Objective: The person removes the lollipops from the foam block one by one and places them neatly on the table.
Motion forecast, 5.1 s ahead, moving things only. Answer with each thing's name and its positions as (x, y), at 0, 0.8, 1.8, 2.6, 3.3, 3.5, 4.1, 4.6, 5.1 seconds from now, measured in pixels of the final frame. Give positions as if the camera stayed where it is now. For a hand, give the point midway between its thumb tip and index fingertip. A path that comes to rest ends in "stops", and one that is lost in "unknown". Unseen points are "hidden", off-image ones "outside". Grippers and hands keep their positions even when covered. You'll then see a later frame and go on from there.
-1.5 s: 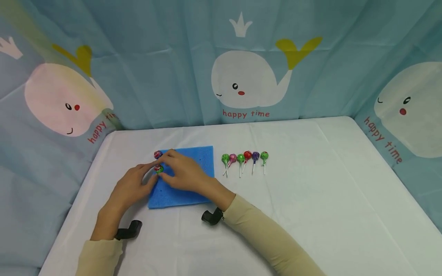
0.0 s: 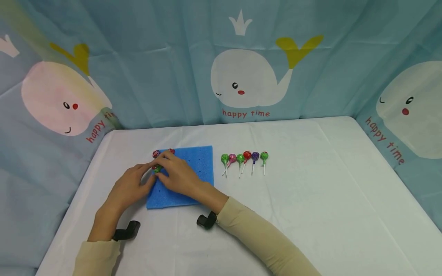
green lollipop: (157, 169) (159, 163) (192, 159) (223, 156) (246, 155) (250, 154) (267, 153) (272, 153) (273, 153)
right hand: (147, 170) (148, 165) (184, 160) (217, 158) (240, 155) (245, 155) (262, 153) (268, 153) (269, 153)

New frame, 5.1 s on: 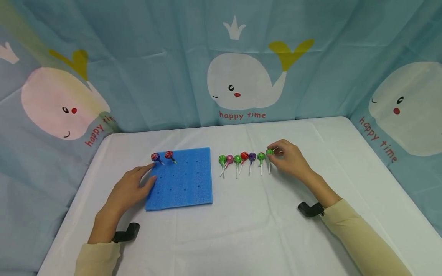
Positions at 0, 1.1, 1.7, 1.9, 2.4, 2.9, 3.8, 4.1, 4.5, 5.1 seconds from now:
right hand: (265, 153) (265, 154) (257, 149) (250, 148) (228, 151) (206, 154) (178, 155) (171, 153) (160, 155) (161, 156)

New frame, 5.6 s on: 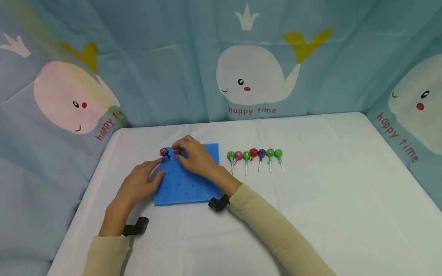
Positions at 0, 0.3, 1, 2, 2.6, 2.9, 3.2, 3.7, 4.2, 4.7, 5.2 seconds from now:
dark red lollipop with yellow stick: (178, 151) (177, 151) (178, 145) (186, 144) (211, 146) (223, 146) (237, 145) (251, 148) (265, 147) (276, 148) (286, 149)
right hand: (168, 153) (168, 153) (170, 147) (178, 145) (204, 148) (216, 148) (231, 147) (245, 150) (260, 150) (271, 150) (280, 150)

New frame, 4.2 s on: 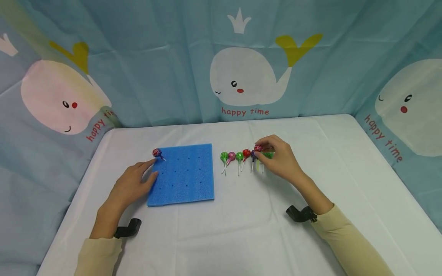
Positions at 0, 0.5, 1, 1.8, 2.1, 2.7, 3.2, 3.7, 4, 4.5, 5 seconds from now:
dark red lollipop with yellow stick: (258, 148) (268, 149) (278, 150) (278, 151) stops
right hand: (253, 151) (263, 151) (273, 150) (273, 153) (274, 152) (274, 153) (274, 152) (264, 150) (254, 148) (234, 148) (220, 151)

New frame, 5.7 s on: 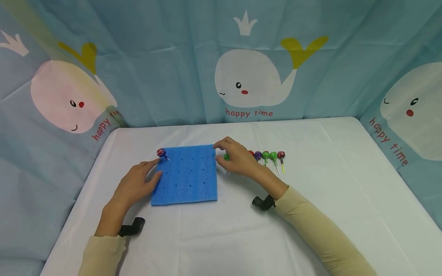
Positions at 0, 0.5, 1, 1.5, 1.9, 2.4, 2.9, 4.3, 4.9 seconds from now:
purple and red lollipop: (161, 153) (161, 153) (161, 153) (161, 153) (161, 153) (161, 153) (161, 153) (163, 148) (177, 147)
right hand: (210, 154) (198, 156) (185, 155) (172, 156) (162, 152) (154, 153) (152, 156) (154, 149) (169, 149)

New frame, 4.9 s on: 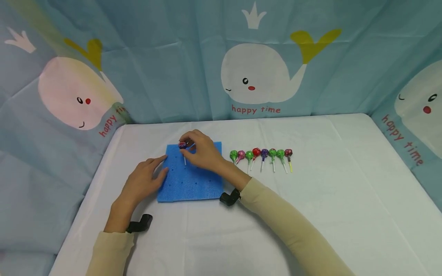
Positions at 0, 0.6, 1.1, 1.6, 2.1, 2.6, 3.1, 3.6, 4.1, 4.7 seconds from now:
purple and red lollipop: (183, 145) (200, 147) (219, 147) (232, 147) (249, 149) (267, 149) (282, 149) (293, 146) (296, 149) (298, 147)
right hand: (175, 147) (193, 148) (211, 149) (225, 150) (244, 151) (262, 150) (277, 149) (289, 148) (292, 150) (294, 148)

